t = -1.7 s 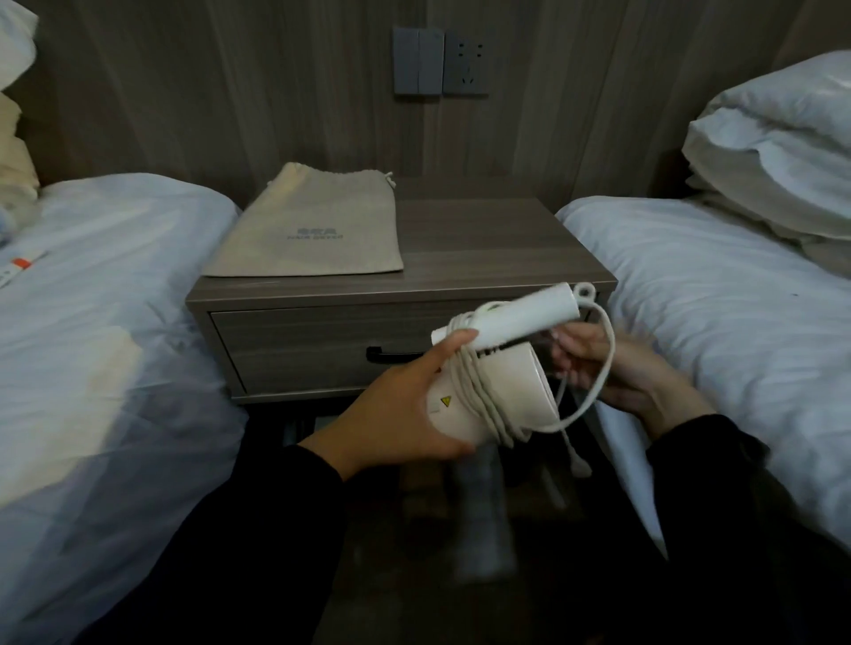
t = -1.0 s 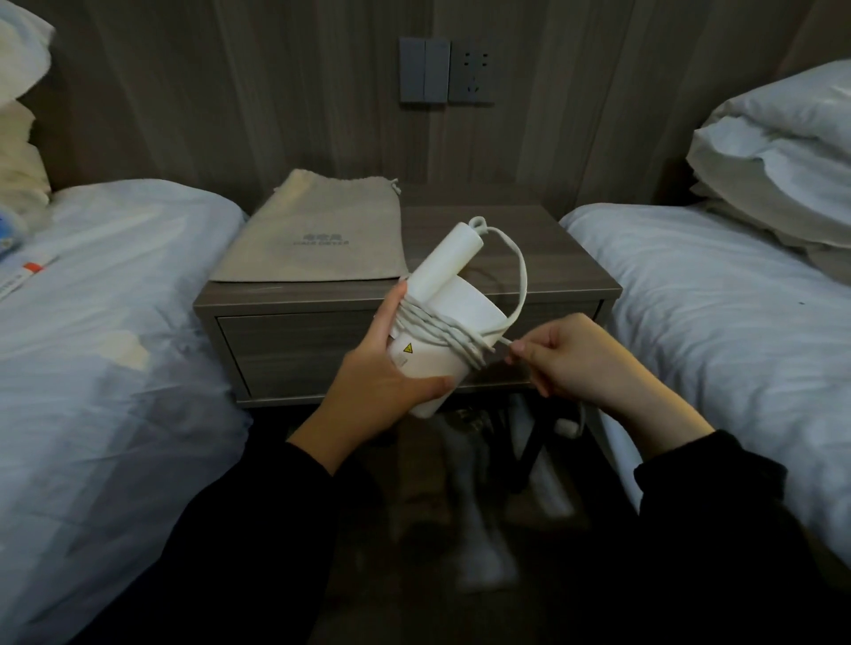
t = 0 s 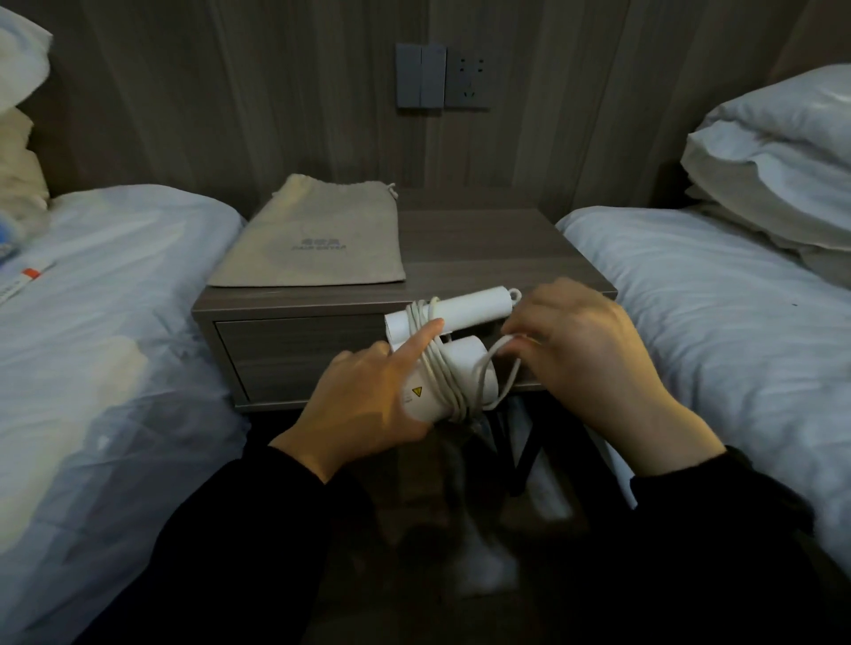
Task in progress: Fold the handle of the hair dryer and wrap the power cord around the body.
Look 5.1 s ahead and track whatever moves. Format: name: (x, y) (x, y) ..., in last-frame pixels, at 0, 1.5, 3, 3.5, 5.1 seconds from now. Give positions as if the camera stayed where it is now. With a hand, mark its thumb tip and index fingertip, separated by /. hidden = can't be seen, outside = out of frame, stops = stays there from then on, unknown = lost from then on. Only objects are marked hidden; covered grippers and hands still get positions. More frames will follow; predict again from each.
white hair dryer with cord: (445, 356) (461, 358) (485, 368) (461, 352) (437, 338)
left hand: (438, 414)/(436, 308) (458, 423)/(446, 301) (476, 381)/(389, 312) (451, 356)/(408, 332) (418, 331)/(405, 326)
right hand: (506, 343)/(515, 342) (477, 384)/(457, 320) (496, 366)/(522, 382) (479, 329)/(485, 382) (482, 361)/(472, 362)

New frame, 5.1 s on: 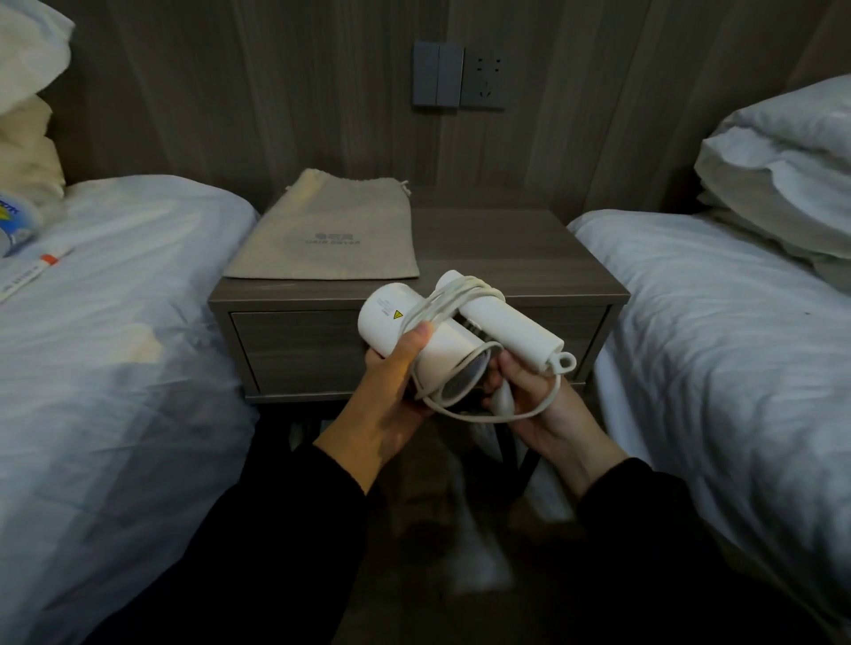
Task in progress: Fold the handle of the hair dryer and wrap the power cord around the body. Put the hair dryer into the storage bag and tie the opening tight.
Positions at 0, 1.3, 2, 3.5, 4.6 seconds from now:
white hair dryer with cord: (452, 335) (464, 350) (473, 341) (545, 234) (470, 221)
beige drawstring storage bag: (332, 230) (332, 230) (332, 230) (363, 242) (333, 228)
left hand: (435, 327)/(419, 323) (435, 332)/(458, 340) (465, 334)/(428, 308) (447, 275)/(441, 253) (364, 263)/(357, 283)
right hand: (499, 358)/(487, 359) (490, 364)/(496, 372) (500, 351)/(489, 362) (570, 255)/(557, 257) (504, 235)/(491, 238)

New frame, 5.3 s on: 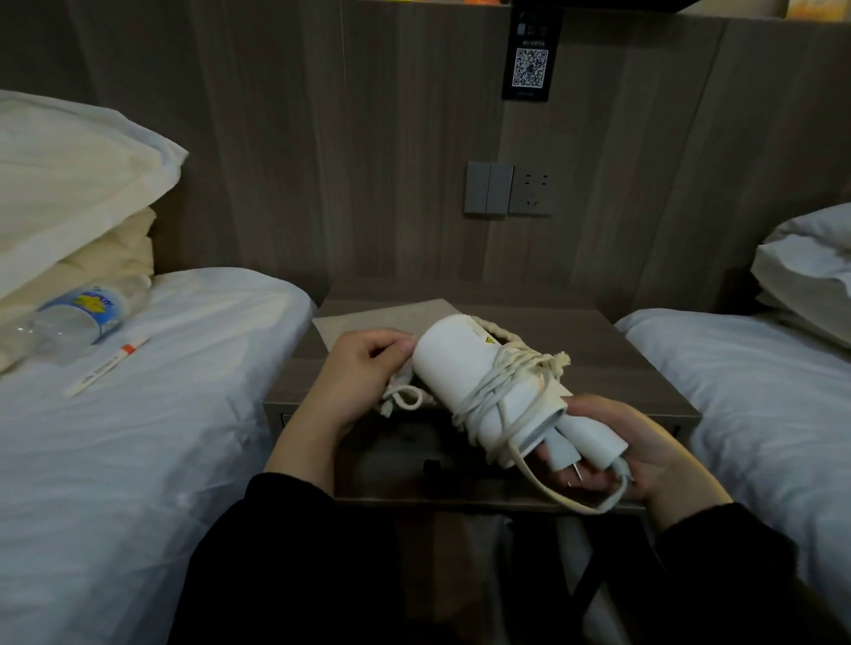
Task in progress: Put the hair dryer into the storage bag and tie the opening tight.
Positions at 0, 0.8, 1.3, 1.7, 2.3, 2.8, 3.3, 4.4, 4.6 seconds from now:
white hair dryer with cord: (503, 391) (543, 382) (553, 379) (543, 388) (552, 398) (541, 378) (521, 372) (487, 368) (482, 368)
beige drawstring storage bag: (396, 323) (480, 330) (491, 328) (480, 344) (482, 331) (496, 334) (481, 334) (450, 323) (447, 322)
left hand: (411, 337)/(428, 345) (460, 381)/(459, 364) (503, 396)/(498, 394) (552, 322)/(537, 308) (597, 338)/(598, 346) (469, 386)/(466, 383) (468, 394)/(453, 410) (451, 376)/(455, 379) (428, 373)/(430, 373)
right hand: (544, 415)/(521, 418) (570, 392)/(558, 393) (577, 379)/(563, 379) (556, 385)/(555, 401) (561, 387)/(550, 395) (579, 371)/(566, 366) (558, 359)/(539, 356) (473, 370)/(506, 325) (482, 383)/(513, 310)

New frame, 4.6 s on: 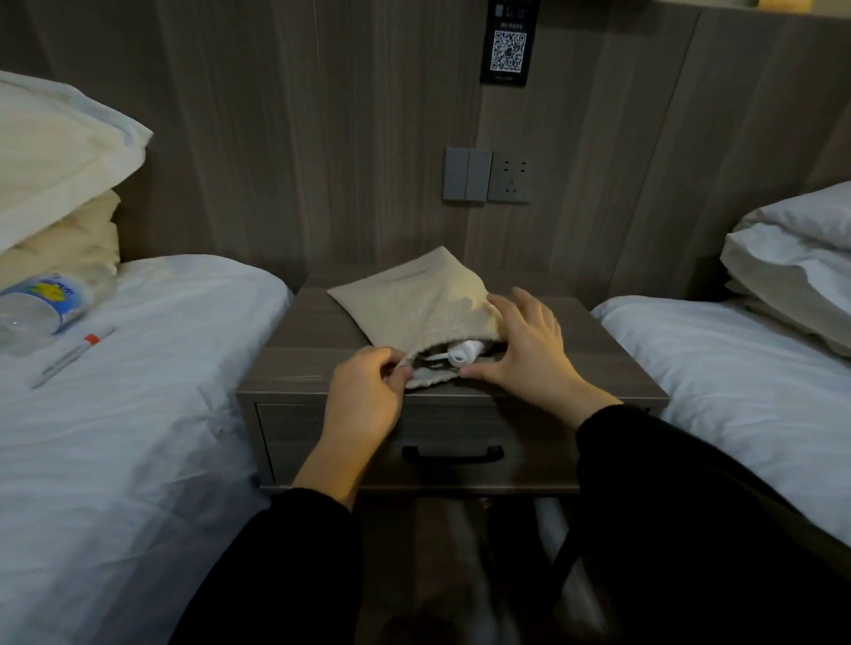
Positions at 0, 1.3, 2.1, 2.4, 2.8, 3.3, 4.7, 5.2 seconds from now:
beige drawstring storage bag: (423, 309) (546, 350) (493, 560) (529, 635) outside (477, 600) (466, 576) (495, 576)
left hand: (405, 359)/(406, 360) (417, 82)/(432, 102) (371, 415)/(388, 404) (485, 504)/(467, 494) (547, 579)/(541, 583) (500, 511)/(499, 496) (430, 459)/(446, 484) (399, 461)/(410, 478)
right hand: (459, 369)/(489, 296) (698, 84)/(681, 121) (650, 408)/(654, 388) (555, 424)/(550, 415) (610, 414)/(604, 406) (532, 532)/(505, 482) (538, 518)/(563, 557) (601, 475)/(610, 499)

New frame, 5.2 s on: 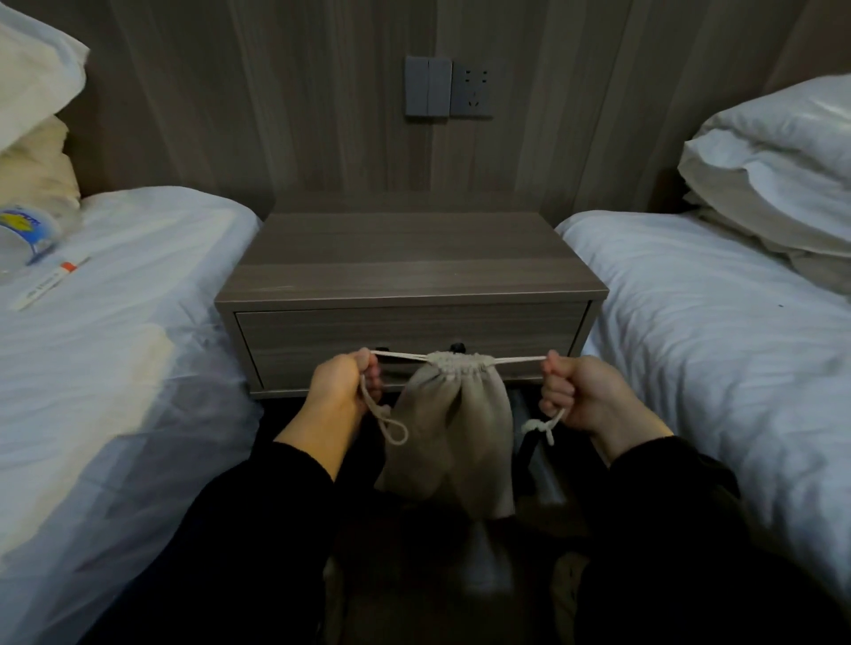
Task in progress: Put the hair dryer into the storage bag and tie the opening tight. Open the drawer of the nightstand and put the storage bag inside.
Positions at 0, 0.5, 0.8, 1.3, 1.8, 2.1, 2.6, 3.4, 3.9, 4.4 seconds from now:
beige drawstring storage bag: (452, 436) (474, 436) (498, 484) (454, 453) (502, 407) (526, 411) (477, 406) (457, 420) (526, 350) (529, 343)
wooden drawer with black handle: (415, 346) (415, 346) (415, 346) (415, 346) (415, 346) (415, 346) (415, 346) (415, 346) (414, 346) (418, 365)
left hand: (370, 356)/(378, 365) (401, 387)/(403, 394) (486, 443)/(484, 401) (460, 376)/(467, 385) (471, 420)/(462, 372) (495, 405)/(481, 376) (430, 346)/(434, 369) (418, 328)/(419, 358) (385, 382)/(409, 345) (413, 368)/(423, 360)
right hand: (544, 355)/(547, 369) (526, 331)/(524, 361) (522, 327)/(524, 357) (474, 388)/(458, 380) (536, 318)/(507, 320) (581, 319)/(543, 312) (504, 349)/(499, 323) (458, 424)/(457, 380) (549, 347)/(537, 335) (558, 337)/(542, 339)

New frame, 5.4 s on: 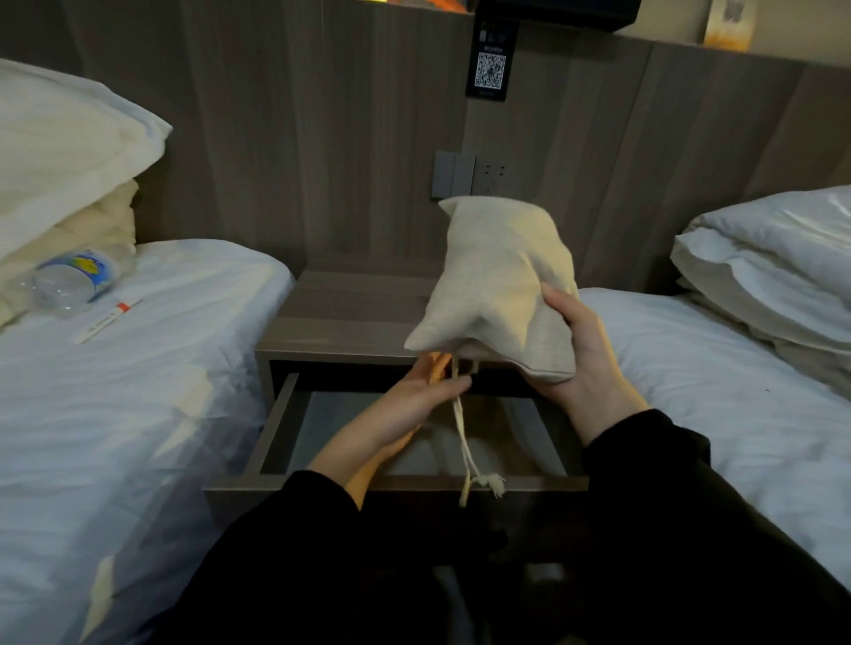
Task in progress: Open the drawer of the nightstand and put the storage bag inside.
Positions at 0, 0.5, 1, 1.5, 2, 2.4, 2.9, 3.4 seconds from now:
beige drawstring storage bag: (503, 286) (511, 301) (494, 422) (451, 425) (454, 429) (458, 428) (458, 428) hidden
wooden drawer with black handle: (439, 505) (439, 505) (439, 505) (439, 505) (439, 505) (444, 518) (439, 442) (435, 401)
left hand: (477, 376)/(455, 351) (429, 362)/(435, 385) (402, 408)/(385, 418) (389, 420)/(396, 426) (436, 438)/(436, 437) (452, 492)/(460, 482) (446, 410)/(438, 386) (417, 397)/(407, 348)
right hand: (529, 289)/(508, 286) (546, 298)/(527, 300) (525, 394)/(514, 405) (470, 421)/(467, 418) (473, 425)/(495, 416) (484, 503)/(485, 492) (480, 430)/(476, 402) (480, 399)/(492, 355)

